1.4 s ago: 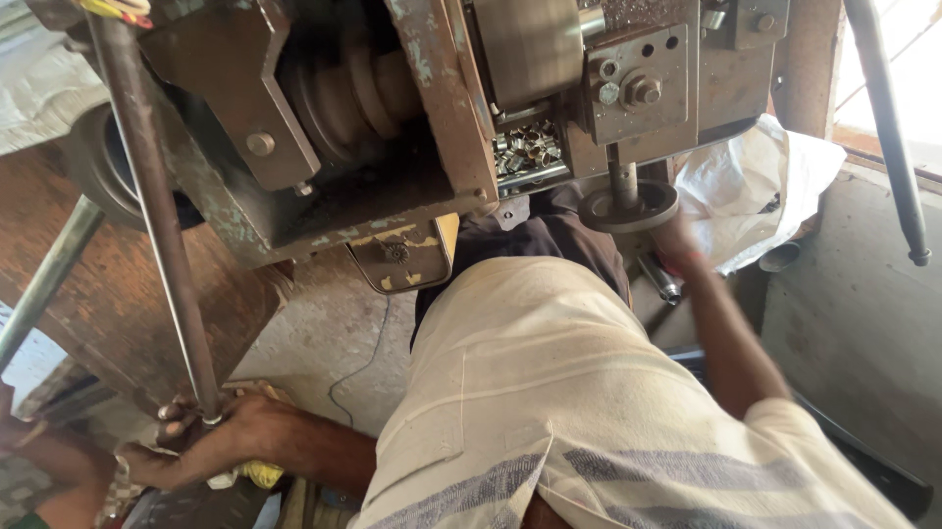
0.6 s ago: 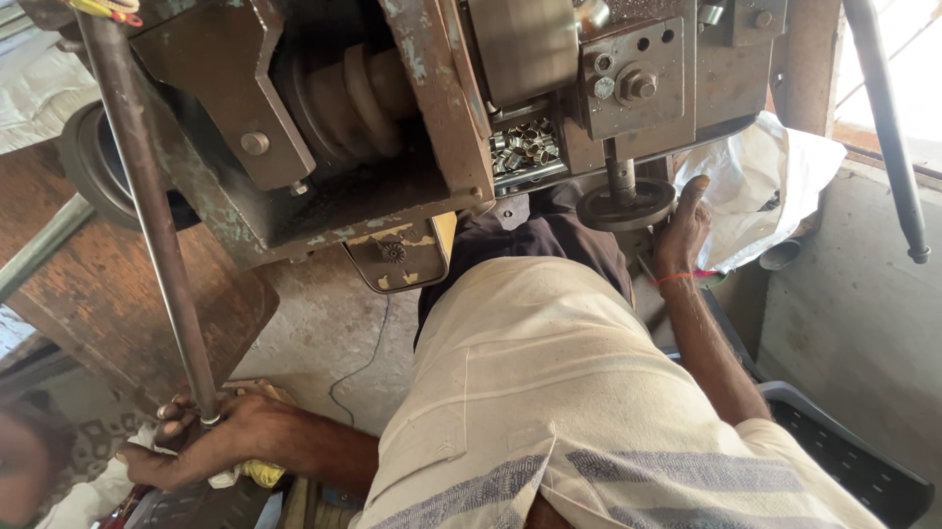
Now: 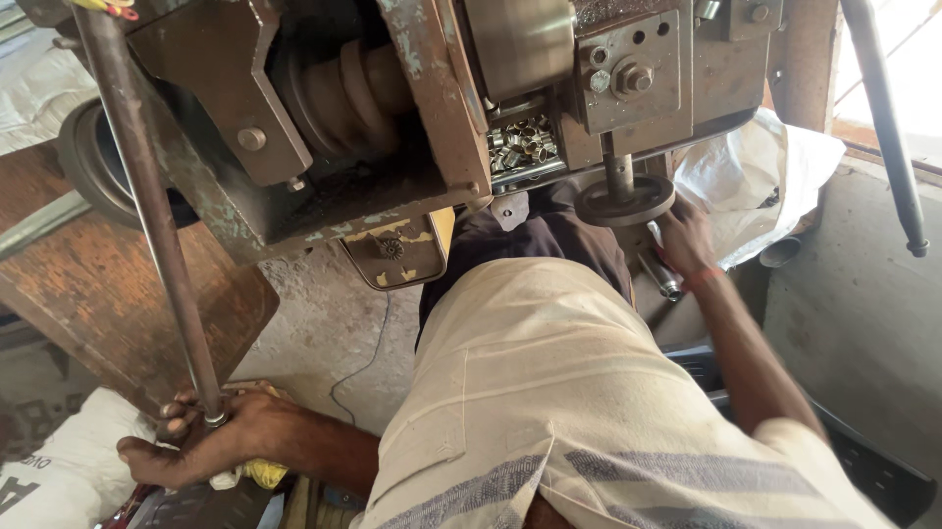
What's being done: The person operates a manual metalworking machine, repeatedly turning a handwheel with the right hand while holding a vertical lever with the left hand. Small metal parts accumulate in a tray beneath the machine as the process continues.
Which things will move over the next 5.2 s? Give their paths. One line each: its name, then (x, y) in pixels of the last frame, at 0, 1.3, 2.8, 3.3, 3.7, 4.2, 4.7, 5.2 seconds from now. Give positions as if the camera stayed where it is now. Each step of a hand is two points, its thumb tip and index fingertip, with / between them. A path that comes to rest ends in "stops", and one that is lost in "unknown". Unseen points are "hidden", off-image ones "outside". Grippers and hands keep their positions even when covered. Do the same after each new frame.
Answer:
right hand: (649, 210)/(632, 209) (699, 191)/(656, 202) (600, 227)/(593, 222) (606, 219)/(599, 223) (697, 178)/(647, 188) (584, 217)/(583, 216) (615, 216)/(614, 207) (637, 205)/(629, 195)

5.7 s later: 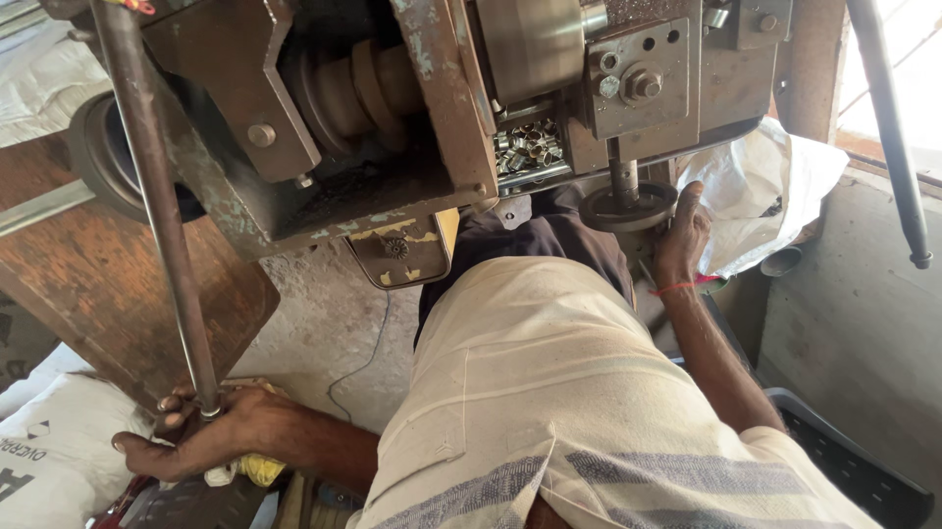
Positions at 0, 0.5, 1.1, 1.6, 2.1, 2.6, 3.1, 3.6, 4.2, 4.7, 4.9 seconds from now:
right hand: (703, 195)/(658, 202) (633, 214)/(622, 230) (600, 239)/(596, 234) (631, 224)/(617, 214) (693, 198)/(651, 216) (697, 197)/(657, 208) (651, 226)/(632, 233) (608, 227)/(606, 225) (659, 208)/(623, 224) (713, 184)/(659, 205) (637, 213)/(620, 226)

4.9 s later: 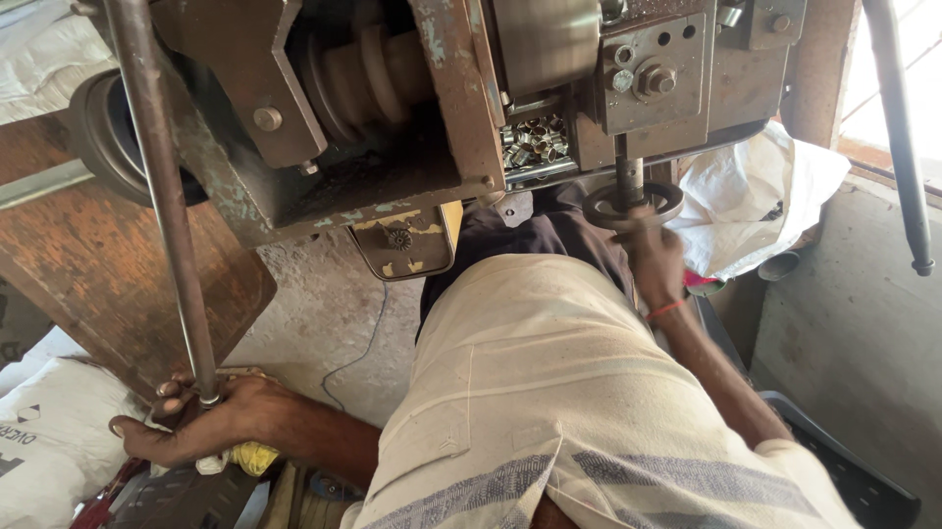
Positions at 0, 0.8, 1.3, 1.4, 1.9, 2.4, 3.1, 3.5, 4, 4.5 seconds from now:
long steel lever: (166, 190) (169, 189) (169, 187) (164, 187) (170, 186) (181, 188) (197, 191) (197, 193) (194, 189) (205, 191)
left hand: (119, 433)/(115, 412) (129, 435)/(133, 409) (115, 432)/(121, 411) (116, 432)/(120, 413) (120, 432)/(120, 411) (129, 435)/(141, 408) (130, 435)/(154, 408) (129, 440)/(155, 411) (132, 433)/(154, 405) (138, 429)/(148, 396)
right hand: (638, 211)/(620, 223) (611, 224)/(614, 214) (606, 224)/(606, 222) (628, 211)/(617, 224) (716, 184)/(662, 210) (658, 216)/(646, 203) (624, 233)/(605, 239) (642, 211)/(622, 228) (733, 178)/(674, 197) (661, 203)/(651, 196)

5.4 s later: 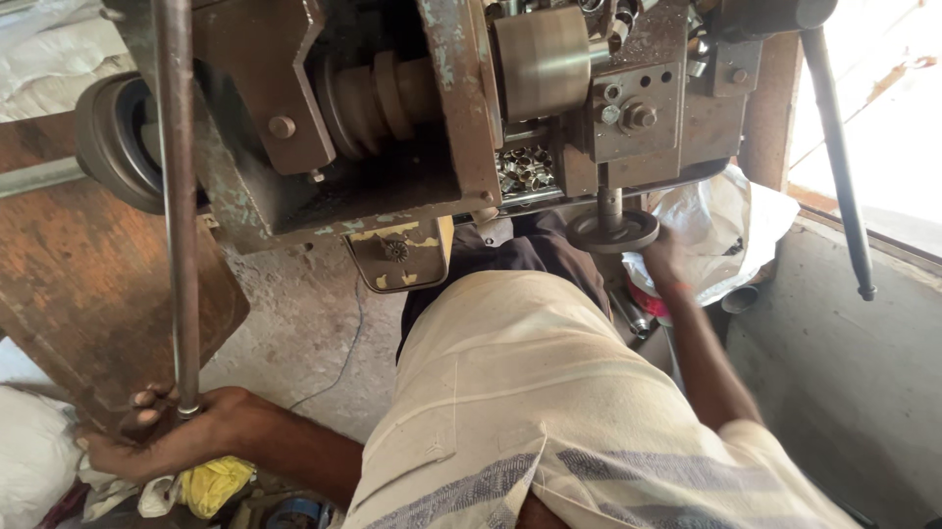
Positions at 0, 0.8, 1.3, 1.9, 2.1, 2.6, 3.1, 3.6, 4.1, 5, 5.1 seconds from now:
left hand: (92, 447)/(119, 419) (96, 448)/(120, 417) (96, 445)/(117, 416) (95, 447)/(109, 415) (95, 438)/(123, 419) (87, 442)/(123, 424) (92, 438)/(115, 412) (96, 440)/(102, 404) (91, 439)/(96, 414) stops
right hand: (622, 237)/(617, 221) (681, 220)/(640, 247) (626, 229)/(617, 226) (585, 254)/(584, 248) (625, 245)/(612, 232) (676, 228)/(636, 230) (588, 238)/(588, 240) (583, 268)/(576, 269) (591, 258)/(578, 262) (682, 209)/(635, 223) (689, 205)/(641, 230)

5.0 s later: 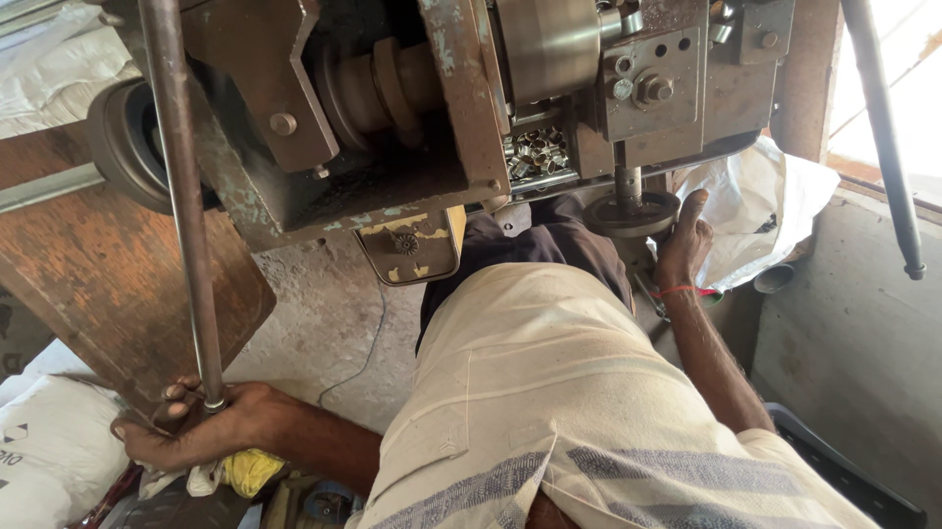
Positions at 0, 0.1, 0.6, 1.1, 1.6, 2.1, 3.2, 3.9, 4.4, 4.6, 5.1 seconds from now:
long steel lever: (184, 195) (187, 197) (188, 194) (201, 194) (189, 195) (190, 196) (201, 198) (206, 198) (197, 195) stops
left hand: (123, 437)/(127, 413) (121, 437)/(130, 414) (126, 435)/(143, 418) (155, 436)/(156, 408) (124, 437)/(143, 416) (129, 441)/(134, 418) (144, 439)/(152, 410) (135, 441)/(146, 421) stops
right hand: (702, 193)/(654, 209) (710, 188)/(660, 216) (603, 222)/(611, 220) (633, 234)/(632, 218) (636, 221)/(630, 206) (703, 197)/(654, 210) (609, 223)/(611, 226) (622, 237)/(620, 233) (655, 220)/(635, 239) (711, 199)/(668, 206) (703, 204)/(663, 231)

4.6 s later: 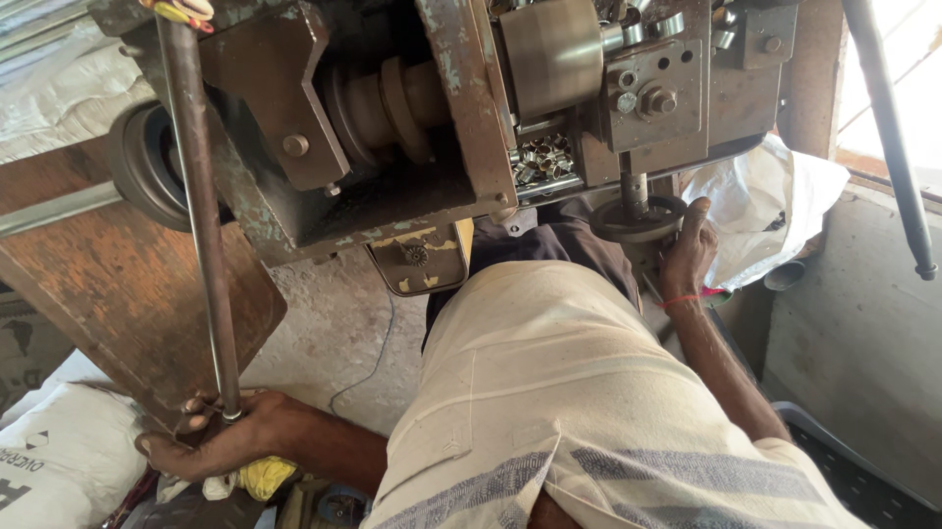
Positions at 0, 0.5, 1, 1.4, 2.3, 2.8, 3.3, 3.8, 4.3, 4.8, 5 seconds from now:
left hand: (146, 451)/(149, 431) (145, 450)/(153, 433) (144, 443)/(156, 422) (157, 447)/(173, 423) (145, 450)/(151, 431) (147, 446)/(154, 428) (150, 446)/(151, 424) (145, 446)/(154, 423) (141, 450)/(146, 429) (140, 447)/(153, 426) (139, 447)/(160, 428)
right hand: (713, 200)/(670, 207) (705, 205)/(665, 232) (645, 237)/(629, 228) (623, 236)/(620, 221) (713, 197)/(666, 201) (658, 215)/(634, 237) (626, 256)/(607, 246) (608, 243)/(602, 242) (627, 225)/(618, 247) (705, 193)/(659, 211) (718, 193)/(668, 220)

